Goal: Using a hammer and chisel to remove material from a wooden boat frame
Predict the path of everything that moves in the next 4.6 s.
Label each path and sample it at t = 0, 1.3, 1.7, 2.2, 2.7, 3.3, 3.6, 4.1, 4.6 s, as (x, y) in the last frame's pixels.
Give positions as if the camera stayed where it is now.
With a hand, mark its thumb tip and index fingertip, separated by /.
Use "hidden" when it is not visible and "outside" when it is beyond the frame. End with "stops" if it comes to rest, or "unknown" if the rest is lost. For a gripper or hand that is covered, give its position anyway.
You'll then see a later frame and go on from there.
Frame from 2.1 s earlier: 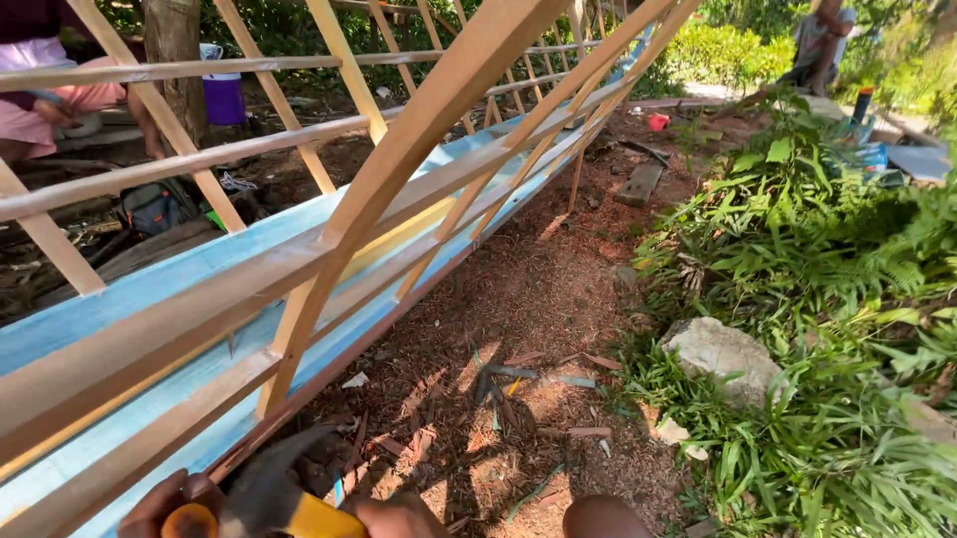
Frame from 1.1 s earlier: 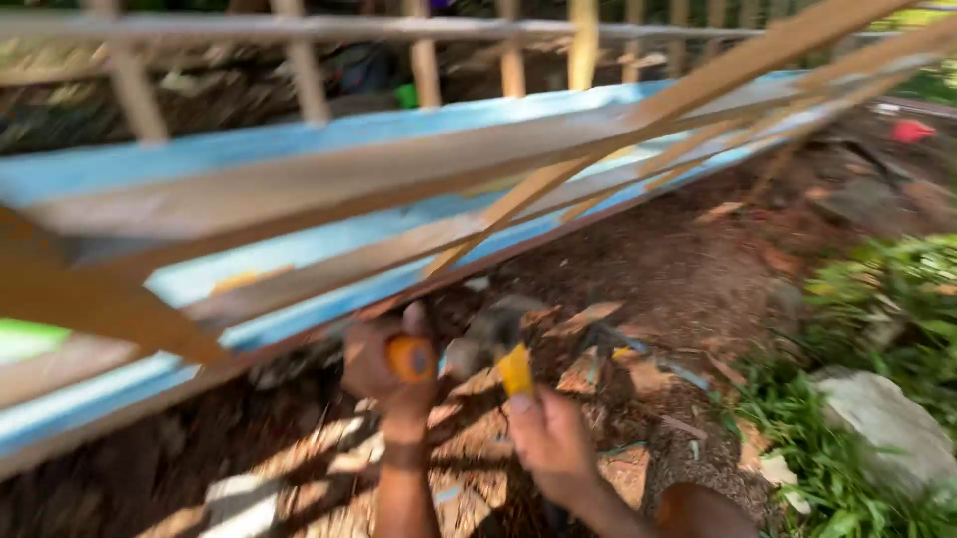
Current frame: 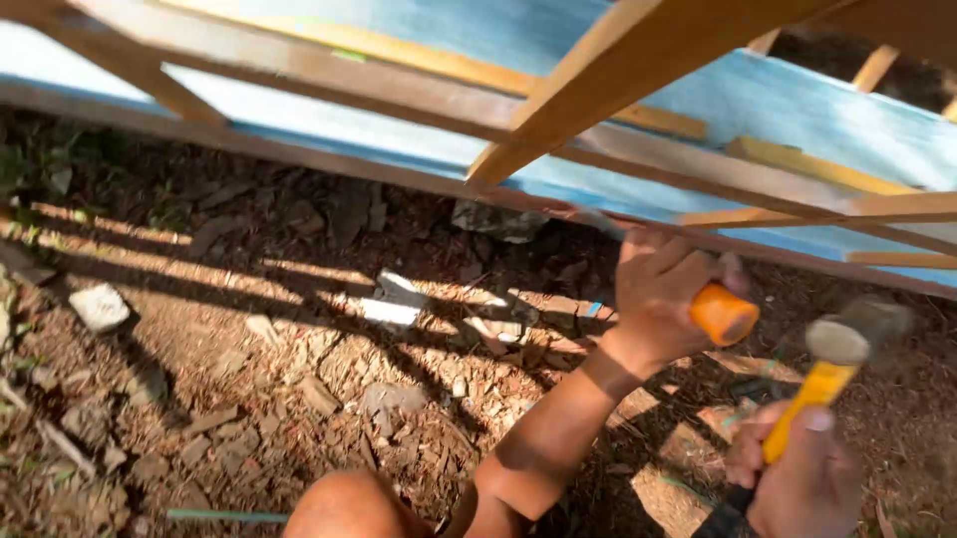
claw hammer with yellow and black handle: (804, 407) (718, 360) (834, 465) (777, 455) (776, 413) (720, 379) (711, 342) (798, 431) (737, 436)
chisel with orange handle: (680, 284) (629, 254) (617, 261) (615, 253) (655, 263) (573, 253) (578, 238) (584, 249) (574, 235)
left hand: (734, 266)/(728, 294) (673, 223)/(664, 249) (657, 234)/(658, 258) (652, 222)/(652, 246) (686, 241)/(688, 246) (600, 224)/(607, 242) (611, 211)/(621, 220) (607, 220)/(612, 231) (607, 212)/(606, 221)
right hand: (818, 404)/(764, 431) (708, 367)/(684, 403) (782, 466)/(801, 467) (802, 420)/(797, 456) (782, 399)/(765, 428) (719, 373)/(714, 398) (717, 354)/(701, 375) (783, 426)/(773, 440) (743, 421)/(777, 436)

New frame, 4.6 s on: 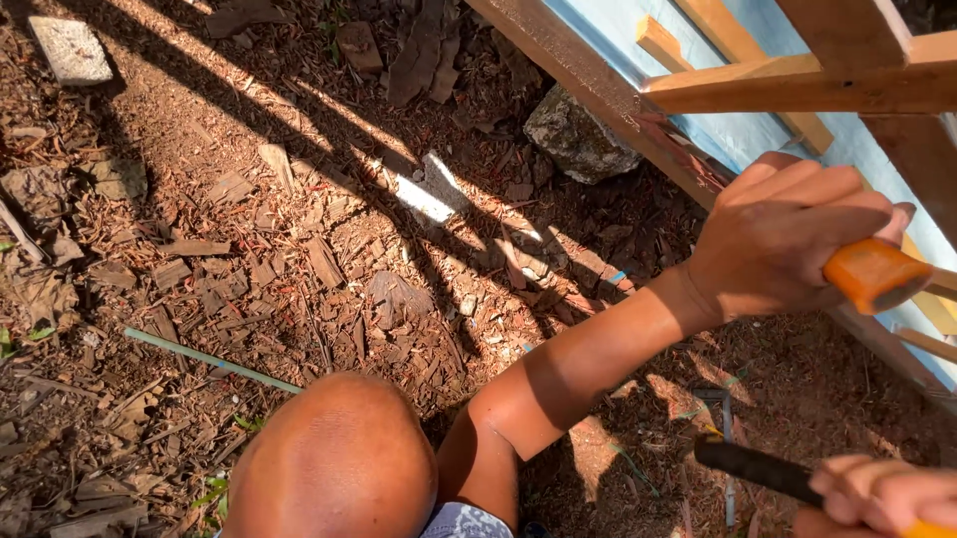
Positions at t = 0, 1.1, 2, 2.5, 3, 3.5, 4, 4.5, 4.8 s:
claw hammer with yellow and black handle: (837, 493) (899, 520) (839, 403) (892, 517) (850, 428) (864, 436) (831, 397) (847, 395) (882, 494)
chisel with orange handle: (808, 232) (840, 285) (794, 268) (851, 304) (846, 290) (848, 290) (825, 264) (772, 280) (828, 321)
left hand: (887, 226)/(874, 235) (927, 272)/(919, 286) (891, 267)/(860, 274) outside/(938, 321) (945, 291)/(904, 304) (950, 299)/(930, 284) (927, 279)/(892, 276) (864, 324)/(854, 314) (934, 357)/(902, 355)
right hand: (861, 487)/(881, 509) outside/(911, 501) (835, 406)/(765, 437) outside/(874, 507) (871, 440)/(783, 442) (895, 444)/(811, 448) (815, 411)/(768, 427) (811, 415)/(768, 442) outside/(865, 488)

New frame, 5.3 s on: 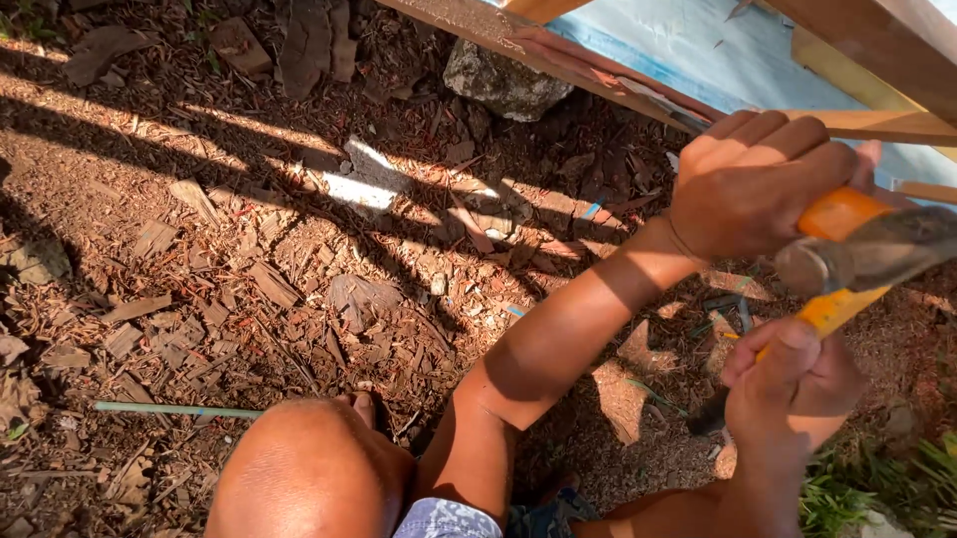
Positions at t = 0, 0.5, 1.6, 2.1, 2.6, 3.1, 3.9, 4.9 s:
claw hammer with yellow and black handle: (815, 318) (813, 328) (825, 384) (738, 449) (695, 356) (728, 407) (706, 390) (724, 412)
chisel with orange handle: (770, 172) (734, 194) (703, 269) (717, 261) (699, 256) (680, 252) (680, 245) (655, 236)
left hand: (881, 171)/(857, 180) (853, 196)/(801, 203) (703, 320)/(708, 323) (698, 315)/(727, 314) (692, 298)/(701, 308) (670, 294)/(685, 301) (678, 301)/(690, 293) (643, 301)/(664, 290)
right hand: (784, 346)/(748, 359) (802, 337)/(743, 378) (826, 402)/(799, 433) (726, 439)/(732, 428) (679, 363)/(712, 349) (722, 412)/(724, 388) (679, 411)/(716, 365) (679, 439)/(739, 384)

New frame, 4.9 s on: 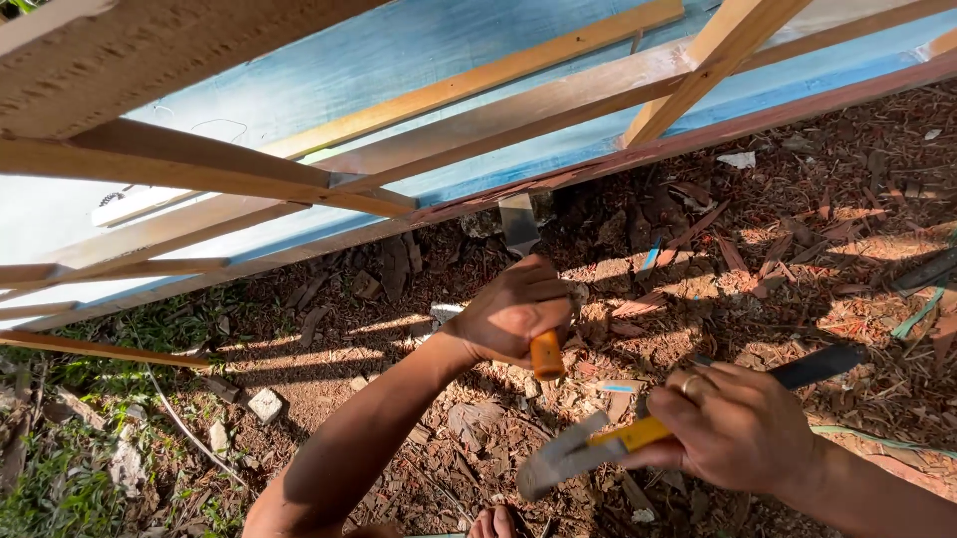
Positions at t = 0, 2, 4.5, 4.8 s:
claw hammer with yellow and black handle: (658, 427) (617, 459) (632, 401) (704, 424)
chisel with orange handle: (532, 291) (491, 308) (508, 294) (517, 292)
left hand: (563, 344)/(563, 330) (517, 356)/(514, 345) (531, 329)/(537, 323) (563, 289)/(575, 278)
right hand: (627, 469)/(647, 392) (589, 496)/(626, 431) (607, 431)/(633, 391) (677, 437)/(709, 431)

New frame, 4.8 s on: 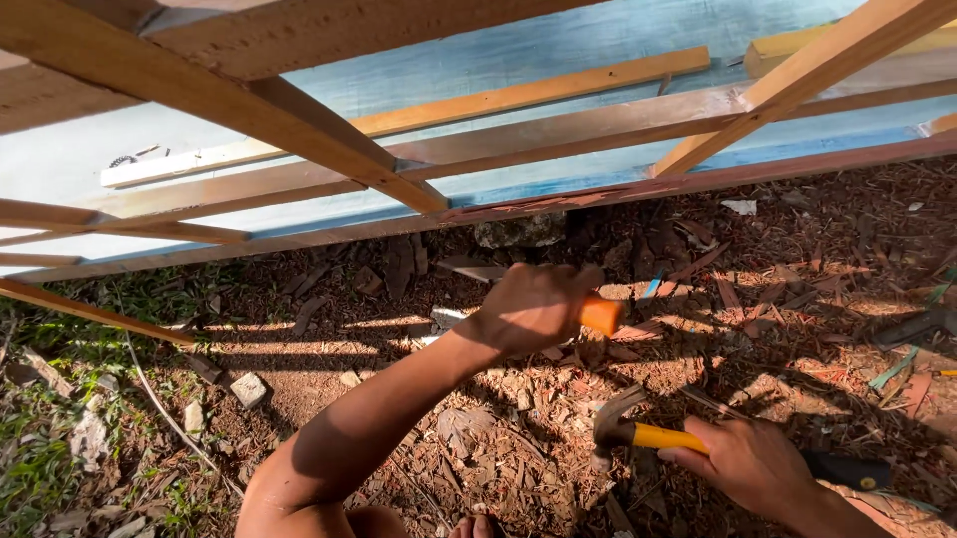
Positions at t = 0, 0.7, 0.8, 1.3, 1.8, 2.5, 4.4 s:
claw hammer with yellow and black handle: (695, 445) (748, 482) (748, 482) (748, 482) (748, 482) (748, 482) (711, 467)
chisel with orange handle: (538, 296) (466, 301) (465, 293) (465, 261) (483, 273) (508, 261) (628, 303)
thin reddish wood splinter: hidden (529, 212) (529, 212) (541, 208) (569, 229) (619, 194) hidden
left hand: (584, 298)/(595, 288) (509, 283)/(511, 244) (503, 274)/(506, 246) (485, 254)/(483, 232) (512, 272)/(502, 262) (535, 268)/(531, 249) (624, 318)/(672, 320)
right hand: (669, 456)/(698, 454) (520, 246)/(540, 264) (516, 234)/(533, 252) (505, 211)/(501, 231) (571, 248)/(569, 276) (576, 190)/(563, 230) (708, 436)/(706, 458)

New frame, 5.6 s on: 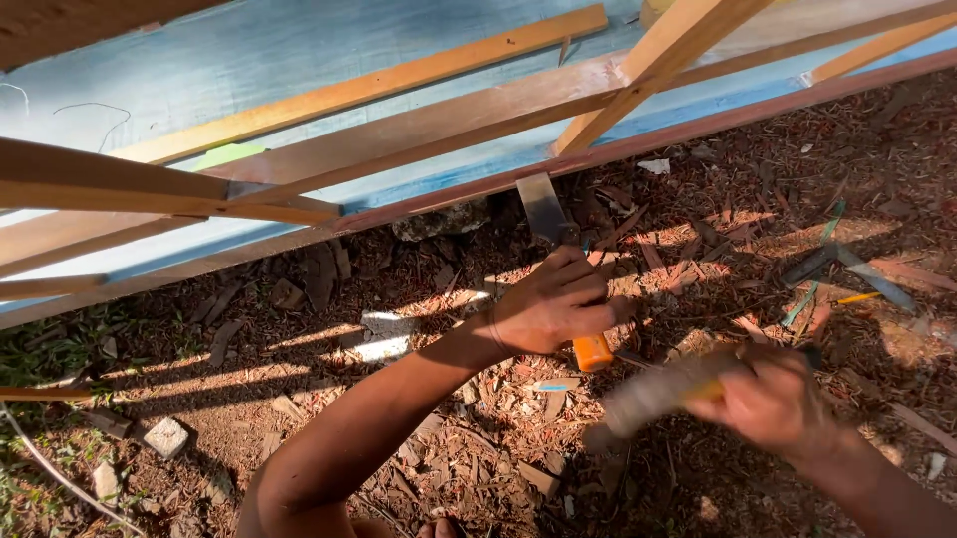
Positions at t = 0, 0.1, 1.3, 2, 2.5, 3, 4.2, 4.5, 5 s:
claw hammer with yellow and black handle: (710, 389) (713, 379) (831, 444) (764, 371) (678, 398) (576, 488) (625, 415) (582, 411) (537, 457)
chisel with orange handle: (568, 281) (568, 277) (632, 263) (622, 286) (505, 300) (464, 301) (501, 287) (530, 269) (473, 284)
left hand: (590, 305)/(623, 308) (594, 311)/(627, 309) (649, 296)/(666, 284) (652, 326)/(660, 330) (539, 331)/(551, 338) (503, 332)/(521, 322) (526, 305)/(543, 285) (579, 287)/(573, 273) (512, 287)/(505, 262)
right hand: (688, 383)/(714, 385) (675, 386)/(716, 376) (775, 413)/(788, 395) (741, 383)/(781, 406) (689, 397)/(692, 376) (614, 446)/(627, 448) (573, 434)/(591, 436) (568, 424)/(571, 431) (544, 469)/(561, 450)

